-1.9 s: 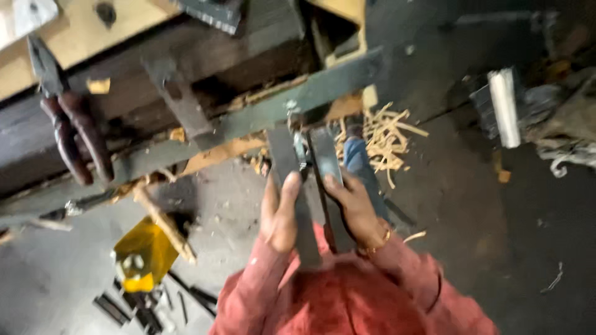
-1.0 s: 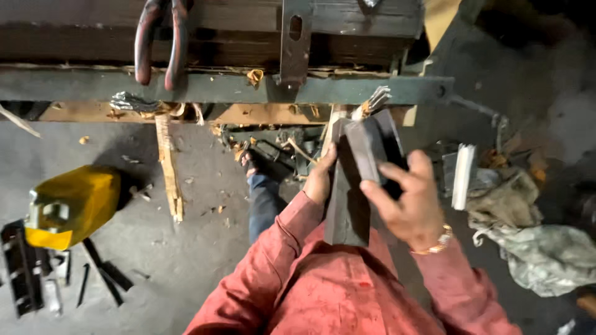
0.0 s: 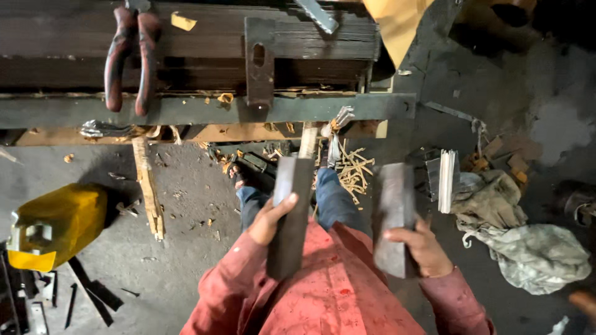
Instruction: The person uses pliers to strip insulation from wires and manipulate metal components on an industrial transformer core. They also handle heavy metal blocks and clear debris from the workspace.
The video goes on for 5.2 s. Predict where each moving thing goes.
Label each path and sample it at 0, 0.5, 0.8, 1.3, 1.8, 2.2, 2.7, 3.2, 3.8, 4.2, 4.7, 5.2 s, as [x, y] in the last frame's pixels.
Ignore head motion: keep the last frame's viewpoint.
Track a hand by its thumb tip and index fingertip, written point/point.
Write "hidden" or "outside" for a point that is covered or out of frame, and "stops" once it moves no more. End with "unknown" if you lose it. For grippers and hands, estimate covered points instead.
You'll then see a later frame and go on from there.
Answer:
dark steel channel block: [290, 218] [233, 247] [232, 270] [224, 252] [213, 247] [217, 255] [131, 57] outside [44, 44] stops
dark steel channel block: [396, 220] [364, 206] [368, 238] [381, 205] [357, 204] [363, 198] [379, 224] [392, 234] [388, 232] [380, 220] [382, 206] [398, 176]
left hand: [290, 197]/[301, 199] [229, 245]/[235, 235] [228, 255]/[236, 254] [244, 247]/[228, 221] [231, 240]/[218, 218] [240, 241]/[217, 215] [196, 101]/[63, 11] [60, 48]/outside [67, 34]/outside [350, 163]/[339, 118] [334, 144]/[323, 127] [336, 145]/[320, 142]
right hand: [388, 235]/[387, 210] [367, 217]/[353, 197] [379, 256]/[355, 236] [382, 231]/[364, 210] [366, 230]/[351, 205] [387, 225]/[370, 201] [366, 227]/[367, 208] [385, 242]/[391, 223] [381, 258]/[389, 234] [375, 249]/[383, 223] [379, 237]/[386, 209] [395, 208]/[405, 182]

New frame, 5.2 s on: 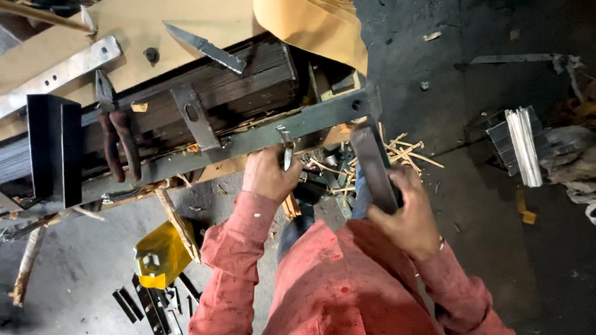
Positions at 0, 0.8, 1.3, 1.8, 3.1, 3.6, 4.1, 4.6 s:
red-handled pliers: [115, 125] [115, 125] [115, 125] [115, 125] [115, 125] [191, 210] [357, 205] [312, 210]
dark steel channel block: [375, 169] [377, 185] [391, 196] [399, 198] hidden [404, 156] stops
bundle of silver wire ends: [287, 153] [283, 157] [286, 156] [278, 169] [282, 159] [282, 159] [282, 159] [286, 182]
left hand: [297, 155]/[286, 154] [290, 163]/[278, 153] [295, 163]/[286, 151] [288, 169]/[275, 156] [208, 150]/[176, 137] [222, 237]/[205, 203] [284, 207]/[282, 198] [306, 204]/[305, 199]
right hand: [372, 206]/[380, 176] [364, 207]/[373, 189] [374, 215]/[383, 196] [389, 209]/[389, 199] [419, 259]/[423, 249] [303, 260]/[297, 230] [363, 227]/[368, 206] [325, 240]/[307, 212]

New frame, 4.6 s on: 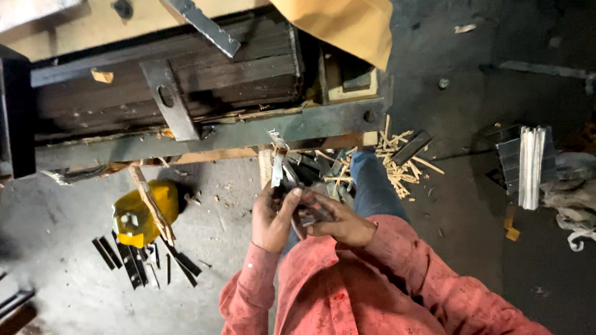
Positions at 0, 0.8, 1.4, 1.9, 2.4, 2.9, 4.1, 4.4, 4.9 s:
red-handled pliers: [303, 200] [303, 190] [323, 204] [341, 186] [350, 190] [365, 216] [334, 223] [334, 224] [341, 219]
bundle of silver wire ends: [277, 166] [284, 163] [305, 172] [308, 163] [277, 157] [263, 154] [275, 150] [278, 147] [282, 145]
left hand: [297, 192]/[296, 185] [302, 182]/[310, 177] [317, 201]/[311, 196] [318, 175]/[319, 170] [294, 182]/[266, 158] [278, 179]/[271, 145] [287, 173]/[261, 134] [292, 167]/[272, 138] [293, 166]/[276, 138]
right hand: [311, 231]/[297, 197] [326, 242]/[306, 221] [344, 226]/[328, 212] [350, 214]/[334, 204] [388, 233]/[357, 207] [382, 248]/[373, 215] [353, 256]/[346, 230] [347, 258]/[346, 232] [351, 253]/[354, 228]

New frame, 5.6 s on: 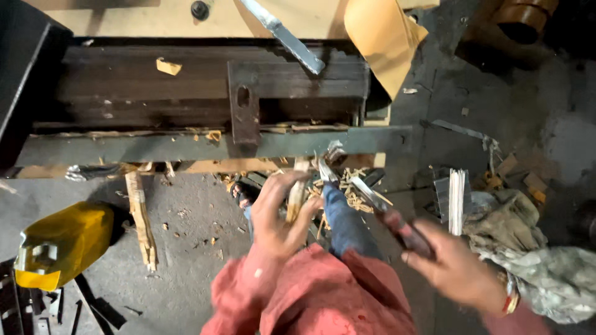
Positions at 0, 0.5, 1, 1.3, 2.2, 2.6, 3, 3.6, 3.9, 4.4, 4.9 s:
red-handled pliers: [393, 220] [365, 174] [375, 148] [377, 184] [375, 179] [369, 180] [367, 171] [365, 185] [370, 189] [364, 201] [364, 205]
bundle of silver wire ends: [328, 166] [298, 173] [309, 169] [294, 193] [302, 184] [300, 178] [299, 174] [298, 173] [302, 172] [301, 174] [296, 173]
left hand: [323, 196]/[305, 173] outside outside [304, 212]/[285, 191] [318, 196]/[298, 180] [312, 191]/[296, 179] [311, 190]/[297, 180] [311, 191]/[294, 179] [317, 189]/[284, 167] [307, 197]/[292, 165] [301, 188]/[294, 159]
right hand: [401, 252]/[401, 229] [396, 210]/[381, 190] [429, 174]/[399, 160] [417, 214]/[367, 191] [413, 200]/[369, 191] [407, 200]/[355, 190] [405, 189]/[358, 179] [392, 202]/[351, 194] [410, 202]/[355, 202] [387, 229]/[363, 211] [391, 234]/[356, 213]

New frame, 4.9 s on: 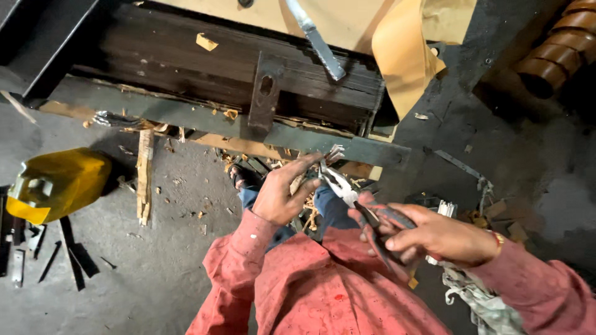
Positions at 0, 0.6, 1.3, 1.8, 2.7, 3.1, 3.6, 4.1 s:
red-handled pliers: [371, 214] [375, 225] [363, 207] [340, 214] [335, 201] [351, 150] [365, 158] [328, 195]
bundle of silver wire ends: [324, 166] [322, 166] [322, 163] [307, 167] [302, 165] [301, 160] [306, 169] [299, 183]
left hand: [317, 183]/[318, 155] [310, 171]/[317, 157] [311, 169]/[319, 152] [311, 193]/[310, 153] [318, 186]/[298, 131] [321, 179]/[295, 139] [317, 189]/[303, 149] [324, 190]/[310, 157]
right hand: [390, 245]/[360, 219] [400, 267]/[370, 231] [389, 238]/[358, 209] [361, 238]/[346, 191] [361, 234]/[391, 220] [398, 130]/[388, 127] [399, 148]/[429, 108] [356, 203]/[393, 183]

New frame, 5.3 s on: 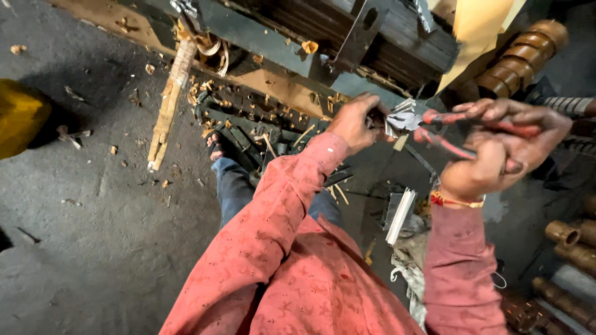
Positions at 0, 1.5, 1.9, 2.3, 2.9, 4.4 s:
red-handled pliers: [445, 128] [529, 137] [468, 217] [477, 224] [486, 223] [404, 182]
bundle of silver wire ends: [391, 119] [426, 113] [399, 122] [406, 130] [409, 131] [386, 122]
left hand: [389, 137]/[385, 113] [391, 118]/[388, 108] [399, 130]/[393, 117] [391, 139]/[415, 120] [393, 144]/[422, 121] [400, 182]/[398, 174]
right hand: [501, 129]/[518, 119] [569, 174]/outside [487, 242]/[529, 211] [478, 252]/[519, 221] [484, 251]/[530, 219] [405, 213]/[408, 189]

